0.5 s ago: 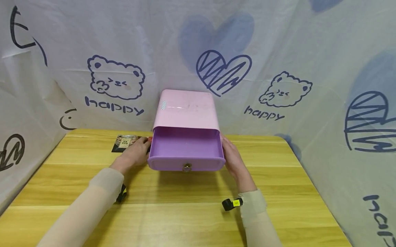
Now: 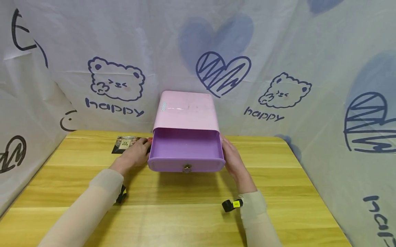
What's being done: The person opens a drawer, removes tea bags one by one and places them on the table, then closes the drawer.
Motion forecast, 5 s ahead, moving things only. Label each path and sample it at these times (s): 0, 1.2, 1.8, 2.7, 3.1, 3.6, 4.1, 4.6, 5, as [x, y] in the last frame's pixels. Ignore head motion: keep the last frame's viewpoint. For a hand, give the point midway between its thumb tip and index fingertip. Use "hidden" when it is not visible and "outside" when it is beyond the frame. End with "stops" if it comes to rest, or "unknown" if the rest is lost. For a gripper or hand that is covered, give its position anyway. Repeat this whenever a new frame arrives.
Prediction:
left hand: [154, 144] [144, 130] [140, 129] [178, 156] [189, 168] [191, 168] [193, 169] stops

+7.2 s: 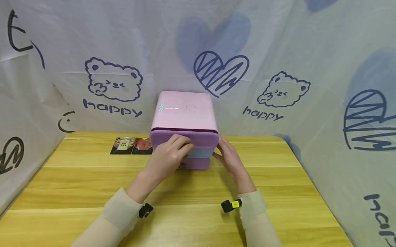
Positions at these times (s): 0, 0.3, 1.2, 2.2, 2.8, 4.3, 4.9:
left hand: [190, 146] [189, 143] [189, 142] [187, 152] [185, 153] stops

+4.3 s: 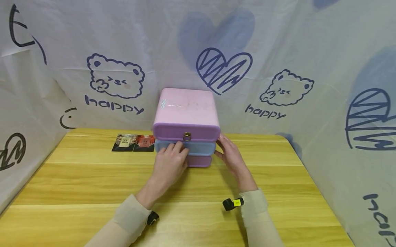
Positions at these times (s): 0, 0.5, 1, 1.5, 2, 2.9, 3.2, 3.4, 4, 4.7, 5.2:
light blue drawer with metal knob: [188, 148] [189, 149] [187, 150] [186, 154] [185, 159] [185, 166] stops

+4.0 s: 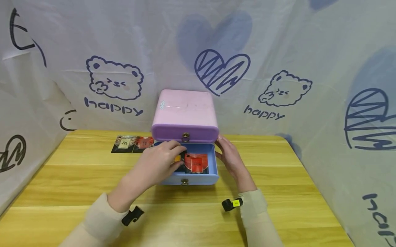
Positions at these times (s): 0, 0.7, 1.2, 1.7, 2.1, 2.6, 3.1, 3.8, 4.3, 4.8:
black tea bag with orange label: [178, 158] [177, 160] [177, 161] [178, 161] [179, 160] [178, 160] [175, 160] [171, 160] [164, 157] [144, 151]
left hand: [184, 156] [182, 162] [181, 163] [178, 164] [176, 163] [175, 159] unknown

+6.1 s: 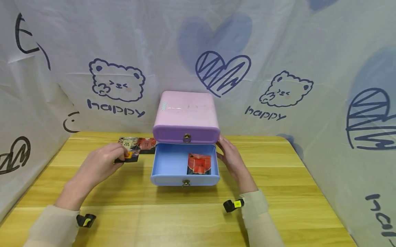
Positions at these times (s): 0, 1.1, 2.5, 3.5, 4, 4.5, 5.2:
black tea bag with orange label: [127, 156] [121, 163] stops
left hand: [126, 160] [124, 163] [126, 165] [127, 161] [138, 154] [151, 154] [179, 156]

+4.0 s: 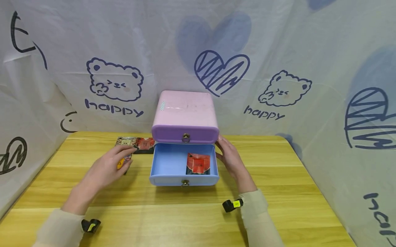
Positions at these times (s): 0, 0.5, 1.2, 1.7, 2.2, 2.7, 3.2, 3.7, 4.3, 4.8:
left hand: [137, 154] [149, 154] [178, 156] [191, 161] [196, 164] [197, 165] [198, 167] [197, 166] [198, 166] [199, 163]

